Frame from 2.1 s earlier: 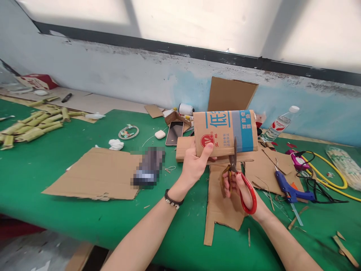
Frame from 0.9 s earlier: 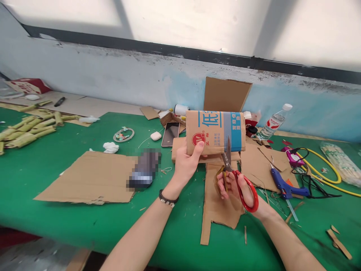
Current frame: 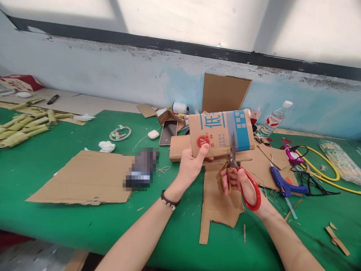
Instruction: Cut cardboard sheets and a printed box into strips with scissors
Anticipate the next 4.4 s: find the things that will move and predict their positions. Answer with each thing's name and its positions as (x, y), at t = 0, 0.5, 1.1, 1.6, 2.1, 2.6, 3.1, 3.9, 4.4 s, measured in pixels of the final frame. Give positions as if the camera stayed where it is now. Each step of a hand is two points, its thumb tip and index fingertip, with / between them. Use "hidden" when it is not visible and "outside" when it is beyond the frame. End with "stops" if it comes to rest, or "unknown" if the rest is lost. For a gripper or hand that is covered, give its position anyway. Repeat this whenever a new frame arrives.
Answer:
red-handled scissors: (236, 170) (234, 171) (232, 170) (233, 171) (235, 173) (234, 171) (238, 171) (233, 177) (232, 175)
left hand: (209, 142)/(210, 146) (208, 143)/(209, 143) (208, 143)/(209, 143) (209, 142)/(210, 143) (209, 144)/(210, 142) (209, 143)/(209, 143) (211, 144)/(212, 141) (204, 144)/(203, 133) (206, 141)/(203, 134)
right hand: (240, 165)/(221, 176) (232, 167)/(222, 177) (229, 167)/(223, 178) (229, 168)/(225, 181) (230, 170)/(227, 183) (230, 168)/(223, 180) (239, 166)/(222, 177) (230, 181)/(220, 176) (234, 172)/(215, 178)

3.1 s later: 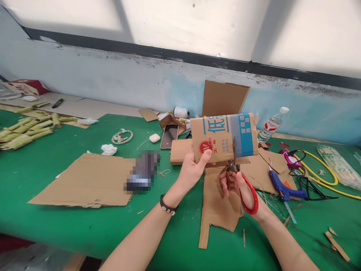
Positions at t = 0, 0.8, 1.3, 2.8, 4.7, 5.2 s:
cardboard box panel with blue print: (224, 137) (222, 131) (217, 137) (194, 122) (221, 139) (231, 150)
red-handled scissors: (237, 174) (232, 180) (231, 178) hidden (274, 160) (280, 167)
left hand: (211, 148)/(212, 145) (205, 148)/(204, 137) (206, 145)/(204, 138) (183, 134)/(176, 121) (204, 148)/(202, 134) (213, 151)/(215, 144)
right hand: (238, 169)/(221, 180) (229, 183)/(219, 179) (233, 175)/(215, 181) unknown

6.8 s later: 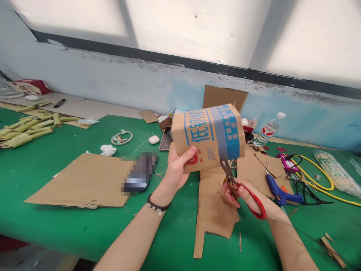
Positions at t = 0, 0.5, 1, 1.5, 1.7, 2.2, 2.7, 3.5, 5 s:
cardboard box panel with blue print: (208, 136) (219, 143) (220, 147) (223, 149) stops
left hand: (198, 146)/(191, 131) (210, 154)/(204, 138) (209, 153)/(205, 140) (212, 155)/(206, 145) (212, 155)/(206, 144) (213, 155)/(206, 142) (211, 154)/(205, 142) (215, 157)/(211, 145) (211, 156)/(209, 147)
right hand: (238, 187)/(223, 194) (236, 179)/(223, 187) (237, 181)/(226, 191) (232, 175)/(226, 188) (231, 175)/(225, 188) (229, 175)/(227, 189) (227, 175)/(227, 190) (235, 176)/(222, 193) (228, 178)/(220, 197)

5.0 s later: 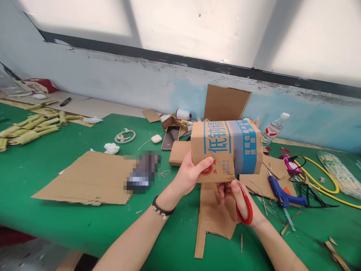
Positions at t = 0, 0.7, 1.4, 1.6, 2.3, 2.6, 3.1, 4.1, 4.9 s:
cardboard box panel with blue print: (227, 148) (213, 143) (215, 140) (215, 139) (218, 140) (216, 140) (212, 144) (216, 144) (211, 143)
red-handled scissors: (239, 188) (237, 188) (239, 189) (239, 189) (239, 189) (238, 188) (233, 189) (238, 190) (230, 189)
left hand: (213, 156)/(211, 147) (195, 140)/(198, 134) (197, 148)/(196, 133) (196, 146)/(195, 132) (195, 147)/(194, 133) (196, 145)/(195, 132) (193, 144)/(197, 136) (197, 145)/(203, 138) (194, 145)/(200, 139)
right hand: (231, 178)/(222, 198) (228, 184)/(223, 197) (232, 184)/(222, 199) (231, 185)/(232, 204) (239, 192)/(224, 204) (236, 188)/(225, 205) (226, 183)/(224, 203) (235, 185)/(219, 206) (223, 181)/(217, 205)

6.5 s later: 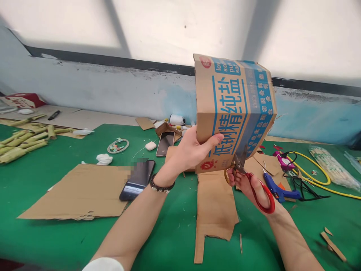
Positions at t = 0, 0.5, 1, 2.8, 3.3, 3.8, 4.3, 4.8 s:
cardboard box panel with blue print: (234, 113) (235, 117) (232, 128) (204, 111) (235, 145) (237, 162) (230, 178) (256, 150)
red-handled scissors: (243, 175) (247, 174) (247, 171) hidden (235, 199) stops
left hand: (228, 134)/(225, 129) (228, 135)/(225, 128) (225, 129)/(223, 125) (186, 103)/(180, 101) (233, 150)/(232, 138) (234, 143)/(230, 131) (223, 129)/(218, 118) (236, 151)/(237, 147)
right hand: (254, 172)/(229, 175) (252, 171)/(232, 177) (245, 169)/(232, 178) unknown

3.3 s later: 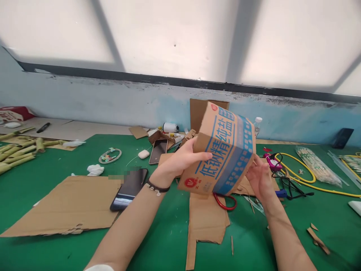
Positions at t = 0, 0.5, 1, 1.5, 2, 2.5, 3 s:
cardboard box panel with blue print: (221, 149) (225, 165) (217, 180) (241, 153) (244, 151) (251, 140) (241, 142)
left hand: (216, 154)/(217, 143) (218, 147)/(216, 136) (208, 135)/(205, 125) (221, 155)/(224, 151) (219, 155)/(219, 154) (207, 141)/(210, 139) (198, 130)/(200, 129)
right hand: (263, 160)/(245, 152) (242, 162)/(243, 150) (234, 168)/(231, 156) (259, 154)/(264, 146) (257, 156)/(265, 148) (262, 155)/(268, 148) (244, 159)/(243, 158)

